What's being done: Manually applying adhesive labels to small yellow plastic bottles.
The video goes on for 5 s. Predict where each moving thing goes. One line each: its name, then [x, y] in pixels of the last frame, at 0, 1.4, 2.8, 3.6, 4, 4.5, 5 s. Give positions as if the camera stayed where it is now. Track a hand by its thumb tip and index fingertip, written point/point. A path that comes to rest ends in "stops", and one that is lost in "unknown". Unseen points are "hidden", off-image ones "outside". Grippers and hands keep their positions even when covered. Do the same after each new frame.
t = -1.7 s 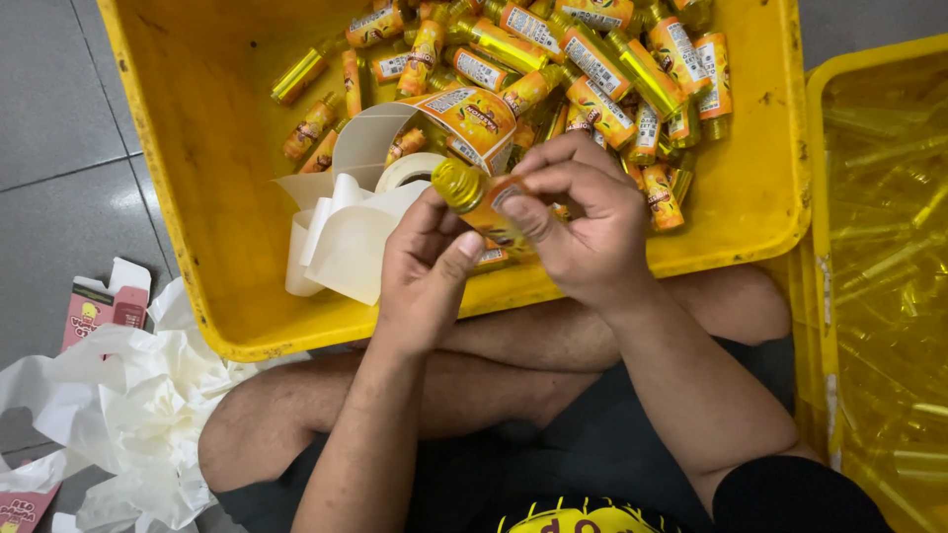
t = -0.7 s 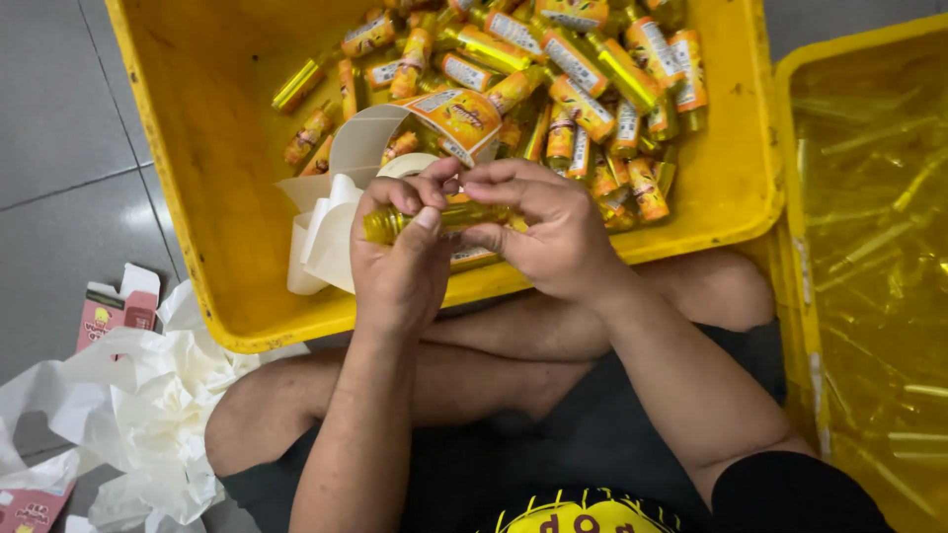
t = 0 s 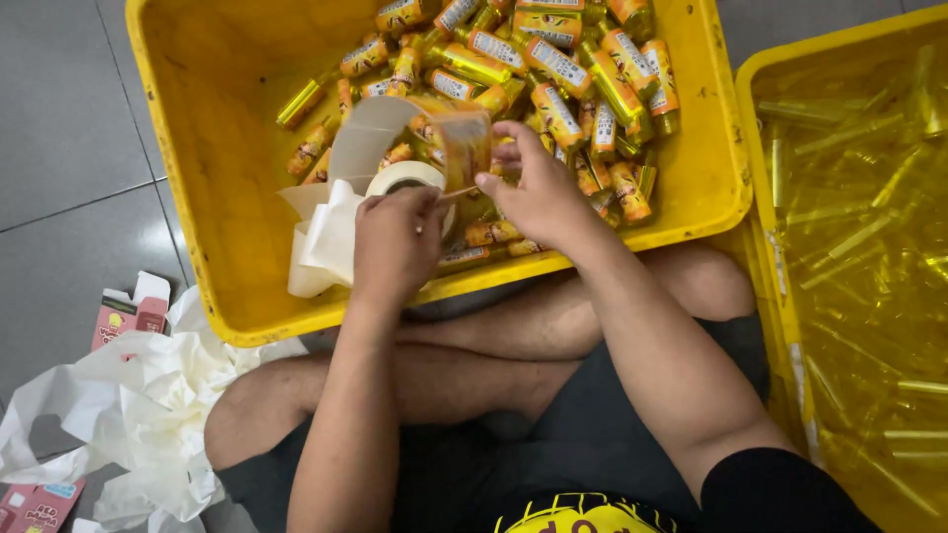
small yellow plastic bottle: hidden hidden hidden hidden [934, 243] [428, 251] [346, 216]
orange adhesive label: [465, 160] [441, 205] [766, 371] outside outside [870, 284] [469, 206]
label roll with white backing strip: [397, 185] [380, 188] [324, 218] stops
left hand: [439, 211]/[437, 198] [428, 239]/[425, 200] [757, 387]/[787, 329] [866, 270]/[879, 240] [940, 278]/[944, 210] [387, 242]/[384, 186] [354, 239]/[313, 183]
right hand: [488, 185]/[495, 134] [448, 221]/[434, 197] [759, 385]/[820, 308] outside outside [883, 311]/[900, 300] [458, 207]/[476, 205]

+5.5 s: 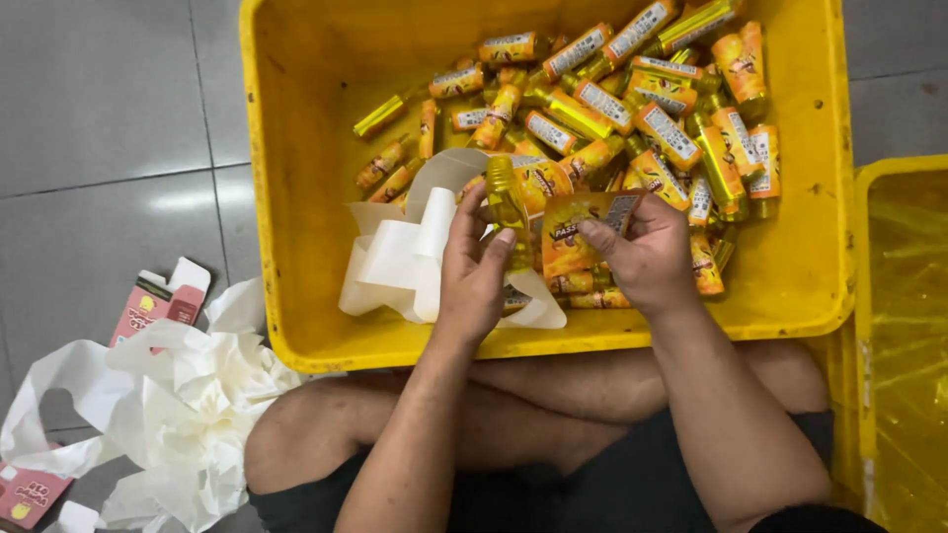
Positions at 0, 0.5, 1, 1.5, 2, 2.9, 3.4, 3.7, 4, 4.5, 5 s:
small yellow plastic bottle: [508, 212] [508, 215] [507, 214] [509, 218] [509, 219] [509, 222] [510, 224] [514, 228] [501, 245] [499, 236] [527, 243]
orange adhesive label: [587, 231] [570, 232] [558, 235] [556, 237] [554, 237] [550, 239] [550, 236] [553, 239] [532, 252] [530, 243] [543, 248]
left hand: [502, 236]/[481, 182] [490, 221]/[496, 175] [489, 220]/[503, 177] [494, 227]/[506, 181] [495, 227]/[509, 183] [495, 227]/[511, 182] [542, 260]/[527, 196] [555, 282]/[534, 200] [444, 218]/[520, 205] [474, 226]/[512, 204] [542, 277]/[533, 216]
right hand: [582, 224]/[594, 222] [572, 222]/[582, 232] [562, 227]/[565, 219] [557, 227]/[560, 220] [557, 228]/[557, 219] [556, 229]/[555, 219] [578, 202]/[582, 253] [582, 199]/[596, 258] [559, 219]/[574, 268] [563, 220]/[567, 247] [571, 221]/[587, 252]

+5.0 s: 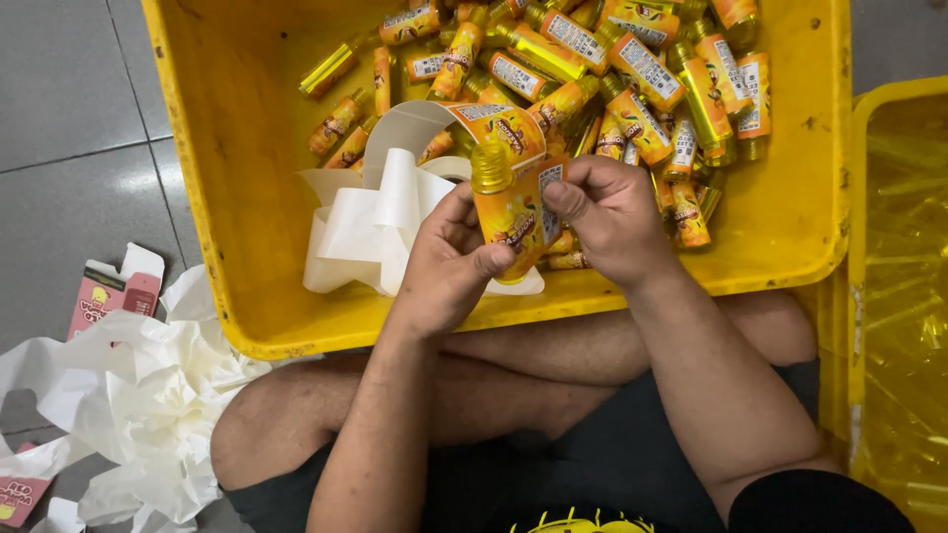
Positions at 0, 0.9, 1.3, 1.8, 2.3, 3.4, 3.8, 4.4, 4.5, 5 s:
small yellow plastic bottle: [501, 212] [506, 201] [502, 205] [476, 211] [530, 193] hidden hidden hidden hidden hidden
orange adhesive label: [518, 216] [514, 208] [507, 215] [488, 214] [528, 198] hidden hidden hidden hidden hidden
orange adhesive label: hidden hidden hidden hidden [510, 165] [503, 180] [704, 103] [746, 354] [817, 387] outside
label roll with white backing strip: [407, 197] [407, 197] [407, 197] [407, 197] [418, 185] [415, 197] [457, 195] stops
left hand: [515, 254]/[505, 181] [519, 236]/[520, 184] [507, 233]/[510, 193] [473, 213]/[475, 195] [482, 224]/[451, 158] [505, 221]/[529, 208] [407, 218]/[357, 140] [744, 387]/[746, 300] [817, 410]/[852, 331] outside
right hand: [548, 185]/[566, 220] [524, 201]/[542, 211] [504, 240]/[515, 184] [527, 257]/[513, 189] [572, 142]/[607, 85] [538, 197]/[512, 180] [762, 98]/[724, 117] [749, 390]/[820, 283] [823, 408]/[826, 345] outside

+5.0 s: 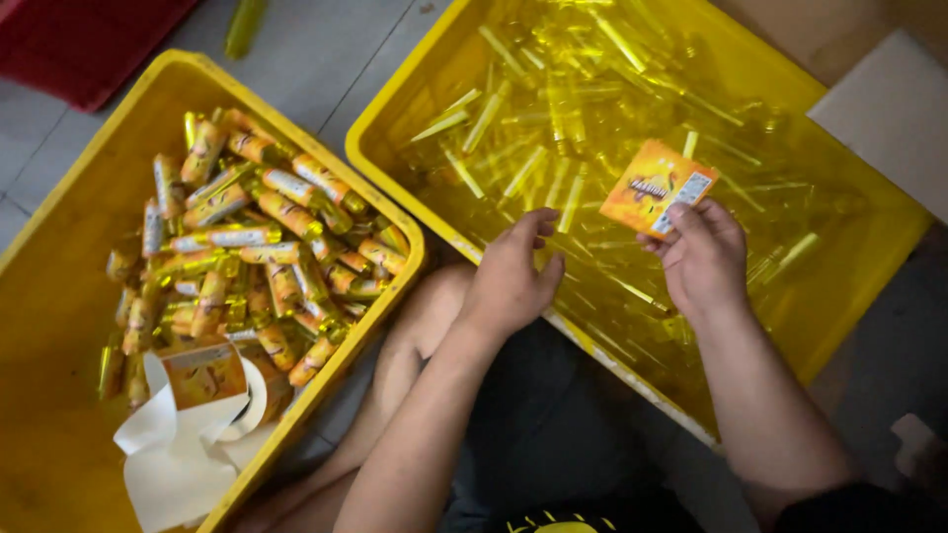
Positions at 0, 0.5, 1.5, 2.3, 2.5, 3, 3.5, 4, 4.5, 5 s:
small yellow plastic bottle: hidden hidden [153, 458] [132, 474] [127, 469] [114, 474] [110, 480] [110, 485] [75, 508] [88, 498]
orange adhesive label: [658, 191] [718, 165] [432, 272] [215, 404] [202, 417] [187, 438] [181, 443] [174, 454] [172, 453] [189, 440]
left hand: [559, 260]/[553, 217] [626, 245]/[628, 210] [219, 470]/[168, 449] [134, 473]/[112, 449] [137, 474]/[106, 459] [95, 494]/[105, 439] [90, 504]/[100, 444] [87, 507]/[97, 445] [53, 520]/[64, 450] [60, 517]/[74, 447]
right hand: [671, 205]/[678, 207] [727, 172]/[732, 186] [426, 286]/[426, 253] [217, 399]/[209, 396] [203, 418]/[195, 413] [188, 433]/[181, 430] [174, 436]/[174, 432] [166, 448]/[170, 446] [165, 448]/[171, 446] [187, 435]/[185, 430]

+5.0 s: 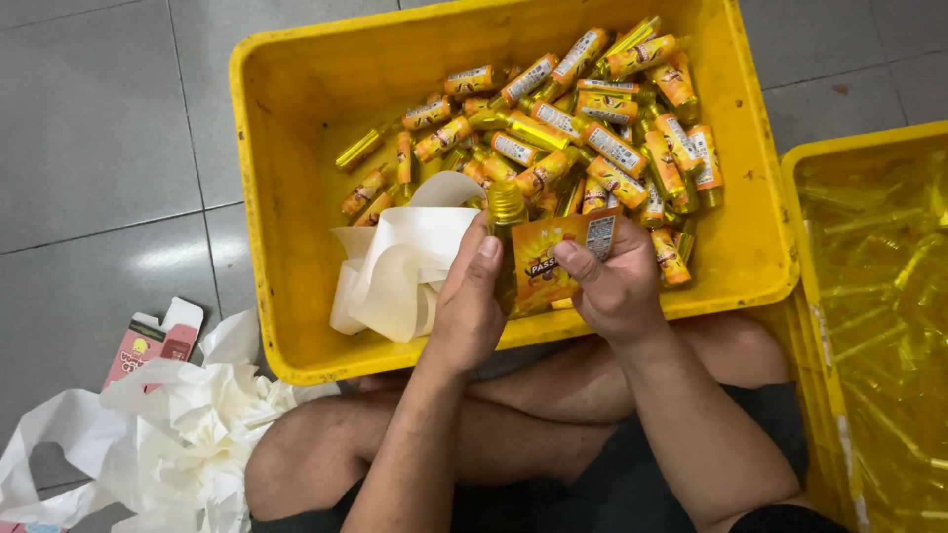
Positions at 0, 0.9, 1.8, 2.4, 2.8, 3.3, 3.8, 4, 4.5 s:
small yellow plastic bottle: [507, 243] [501, 241] [499, 240] [499, 242] [496, 243] [495, 244] [479, 228] [378, 219] [498, 255]
orange adhesive label: [561, 259] [563, 258] [555, 259] [553, 259] [549, 256] [543, 258] [530, 265] [747, 274] [561, 284]
left hand: [495, 242]/[515, 186] [479, 240]/[499, 193] [477, 237]/[503, 188] [480, 235]/[505, 188] [481, 238]/[508, 187] [480, 240]/[509, 189] [462, 235]/[475, 192] [362, 225]/[373, 193] [474, 255]/[512, 203]
right hand: [564, 255]/[568, 249] [562, 253]/[564, 236] [551, 252]/[555, 239] [551, 253]/[554, 241] [560, 245]/[551, 243] [564, 240]/[558, 261] [550, 270]/[548, 270] [813, 282]/[812, 258] [558, 267]/[561, 264]

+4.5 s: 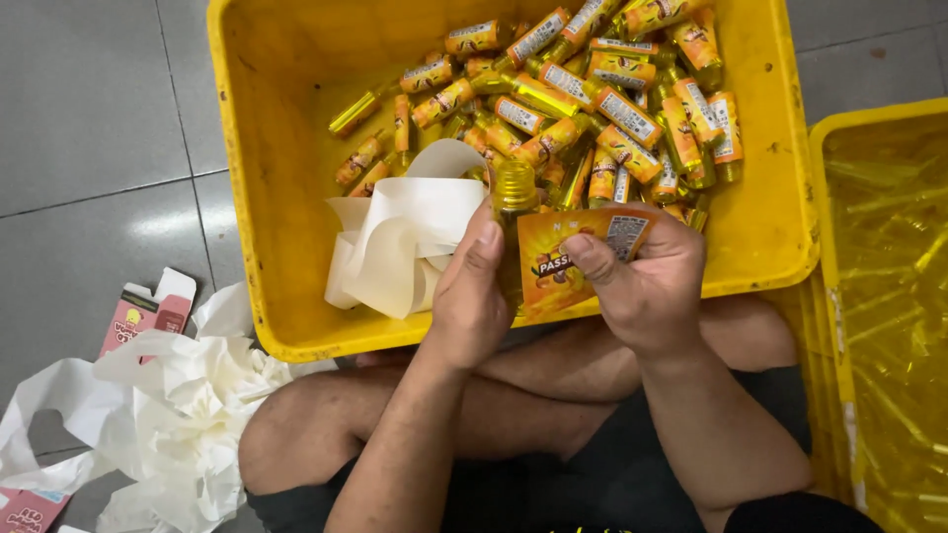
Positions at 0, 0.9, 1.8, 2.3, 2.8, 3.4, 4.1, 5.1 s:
small yellow plastic bottle: [514, 230] [520, 227] [519, 244] [516, 246] [519, 254] [513, 253] [547, 250] [557, 252]
left hand: [488, 229]/[531, 172] [498, 226]/[533, 163] [498, 251]/[540, 194] [491, 255]/[533, 199] [508, 269]/[549, 214] [484, 230]/[537, 233] [554, 286]/[568, 202] [545, 272]/[564, 221]
right hand: [578, 243]/[582, 240] [576, 237]/[583, 244] [591, 233]/[585, 259] [593, 240]/[582, 262] [591, 238]/[583, 266] [582, 245]/[584, 278] [602, 236]/[597, 268] [604, 226]/[600, 267]

